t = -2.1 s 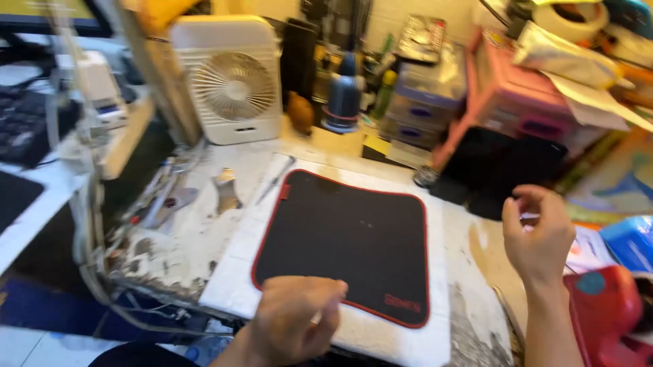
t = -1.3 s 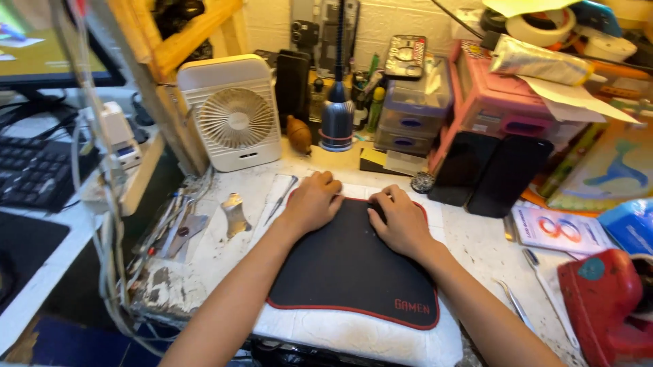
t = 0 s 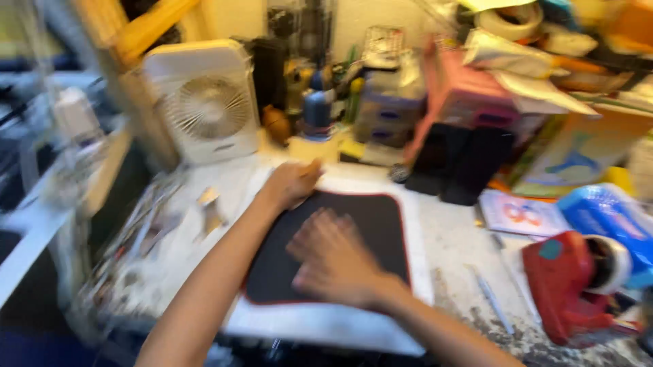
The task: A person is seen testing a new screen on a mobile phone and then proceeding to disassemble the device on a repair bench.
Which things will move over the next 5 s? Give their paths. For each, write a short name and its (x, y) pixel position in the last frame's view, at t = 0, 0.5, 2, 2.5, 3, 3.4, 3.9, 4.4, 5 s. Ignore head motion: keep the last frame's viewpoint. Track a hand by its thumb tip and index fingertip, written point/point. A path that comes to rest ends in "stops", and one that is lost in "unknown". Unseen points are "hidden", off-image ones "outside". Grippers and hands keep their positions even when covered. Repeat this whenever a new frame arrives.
silver and yellow glue tube: (508, 56) (492, 55) (336, 157) (346, 156) (342, 170) (342, 184) (347, 175) (358, 179) (357, 183)
left hand: (321, 175)/(318, 166) (317, 180)/(310, 182) (344, 182)/(333, 164) (341, 184)/(334, 163) (331, 179)/(327, 152) (333, 198)/(336, 172) (340, 191)/(335, 172) (345, 190)/(350, 195) (349, 193)/(352, 197)
right hand: (299, 283)/(291, 246) (466, 9)/(483, 39) (456, 38)/(463, 39) (461, 44)/(472, 37) (356, 187)/(347, 146) (356, 200)/(348, 178) (355, 184)/(346, 160) (367, 143)/(378, 162) (367, 153)/(370, 176)

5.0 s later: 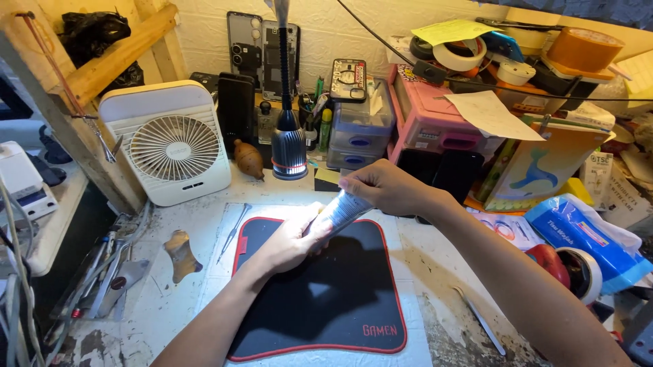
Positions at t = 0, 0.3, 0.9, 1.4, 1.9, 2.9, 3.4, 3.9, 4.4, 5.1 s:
silver and yellow glue tube: (338, 212) (339, 204) (338, 206) (345, 212) (338, 206) (331, 204) (328, 192) (388, 100) (369, 85) (385, 89)
left hand: (331, 223)/(334, 225) (327, 214)/(330, 222) (329, 216)/(331, 228) (335, 222)/(334, 233) (331, 215)/(335, 225) (322, 208)/(328, 217) (324, 214)/(344, 234) (299, 199)/(316, 195) (295, 201)/(316, 203) (303, 204)/(317, 212)
right hand: (346, 181)/(351, 204) (359, 166)/(366, 201) (346, 166)/(370, 203) (347, 178)/(367, 209) (347, 173)/(370, 204) (358, 176)/(356, 209) (327, 229)/(329, 239) (381, 120)/(373, 130) (374, 92)/(365, 106) (377, 94)/(395, 70)

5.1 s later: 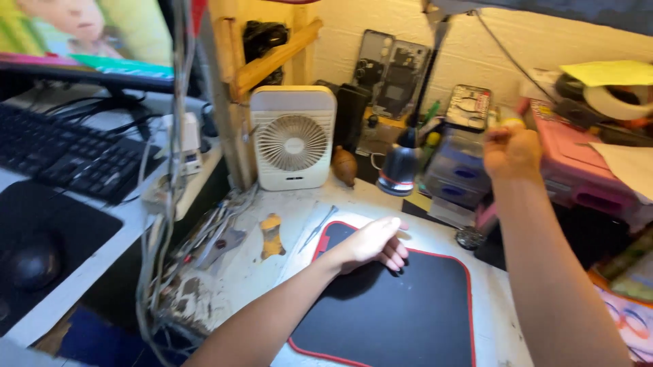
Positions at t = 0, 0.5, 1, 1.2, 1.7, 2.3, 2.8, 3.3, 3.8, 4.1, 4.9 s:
silver and yellow glue tube: (509, 122) (511, 126) (524, 130) stops
thin metal screwdriver: (318, 227) (318, 227) (318, 227) (318, 227) (318, 227) (318, 227) (341, 196) (346, 205) stops
left hand: (399, 220)/(408, 231) (397, 222)/(411, 233) (400, 222)/(413, 230) (398, 219)/(408, 228) (354, 217)/(352, 223) (325, 202)/(316, 209) (341, 206)/(339, 206) (336, 208)/(338, 205) (344, 204)/(335, 202) stops
right hand: (500, 126)/(529, 104) (520, 141)/(509, 138) (503, 145)/(545, 139) (486, 166)/(526, 149) (411, 265)/(402, 254) (421, 257)/(414, 257) (423, 261)/(416, 258) (408, 236)/(406, 235) (350, 125)/(359, 90) (347, 127)/(346, 83) (355, 111)/(360, 86)

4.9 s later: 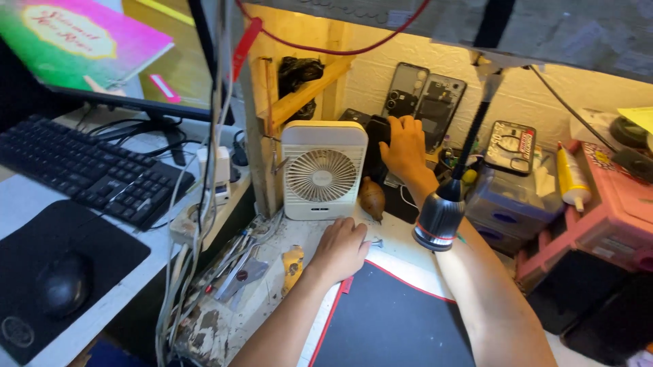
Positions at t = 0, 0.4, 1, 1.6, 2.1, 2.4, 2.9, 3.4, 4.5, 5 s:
purple-backed smartphone: (380, 141) (386, 145) (448, 261) (443, 306) (435, 289) (428, 263) (417, 263) (415, 272) outside outside
thin metal screwdriver: (371, 244) (367, 244) (367, 249) (333, 254) stops
left hand: (368, 242)/(362, 240) (367, 244)/(360, 242) (366, 249)/(361, 245) (416, 297)/(425, 287) (419, 293)/(428, 282) (415, 274)/(419, 271) (403, 271)/(412, 263) (391, 269)/(414, 242) (395, 265)/(395, 231) (393, 264)/(392, 229)
right hand: (384, 144)/(391, 120) (380, 156)/(381, 145) (499, 279)/(492, 268) (511, 302)/(504, 289) (509, 288)/(503, 280) (466, 305)/(464, 291) (466, 308)/(459, 291) (474, 296)/(460, 277) outside outside

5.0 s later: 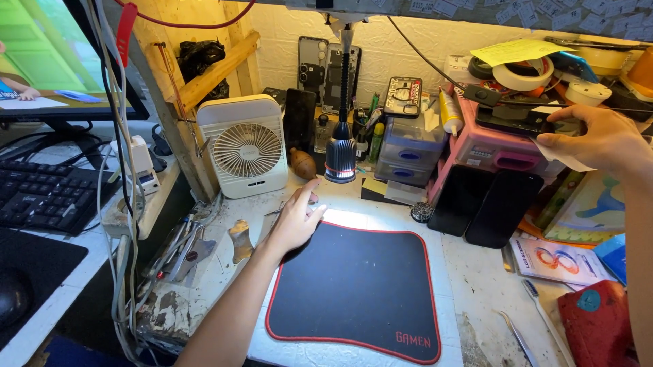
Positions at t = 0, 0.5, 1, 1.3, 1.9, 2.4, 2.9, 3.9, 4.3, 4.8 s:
backless phone with loose screen: (273, 97) (273, 97) (273, 97) (273, 97) (273, 97) (271, 95) (273, 73) (360, 192) (357, 215) (359, 220)
white sheet of paper: (563, 150) (559, 133) (582, 143) stops
left hand: (323, 207)/(318, 180) (324, 206)/(319, 180) (315, 202)/(314, 185) (305, 200)/(305, 188) (309, 202)/(313, 194) (307, 203)/(314, 192) (312, 203)/(317, 193) (322, 196)/(337, 203) (347, 214)/(354, 205) (366, 242)/(356, 198)
right hand: (532, 136)/(553, 122) (536, 134)/(544, 122) (389, 226)/(387, 232) (312, 167)/(309, 175) (274, 131)/(277, 139) (265, 111)/(266, 116) (278, 91)/(287, 102) (372, 212)/(382, 227) (358, 254)/(377, 266) (346, 270)/(371, 275)

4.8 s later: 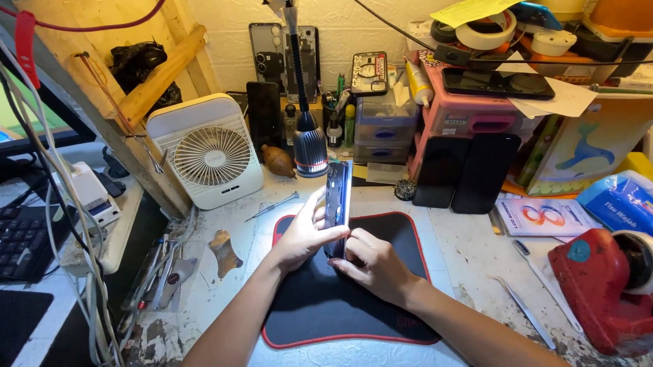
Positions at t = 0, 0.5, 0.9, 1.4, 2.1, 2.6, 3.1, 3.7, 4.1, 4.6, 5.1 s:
backless phone with loose screen: (338, 209) (339, 212) (337, 210) (331, 211) (327, 212) (326, 210) (349, 210) (359, 208) (358, 208) (365, 211) (368, 212)
left hand: (347, 232)/(332, 187) (346, 237)/(333, 184) (340, 222)/(333, 193) (329, 210)/(341, 214) (306, 195)/(337, 207) (318, 193)/(347, 201) (356, 227)/(342, 192) (356, 242)/(343, 185) (348, 240)/(341, 189) (354, 243)/(350, 191) (357, 244)/(352, 193)
right hand: (332, 263)/(357, 263) (333, 262)/(349, 266) (339, 249)/(350, 260) (346, 236)/(343, 251) (340, 249)/(333, 248) (351, 232)/(343, 233) (346, 233)/(356, 205) (389, 216)/(386, 185) (389, 209)/(385, 184) (395, 206)/(393, 188) (398, 201)/(395, 187)

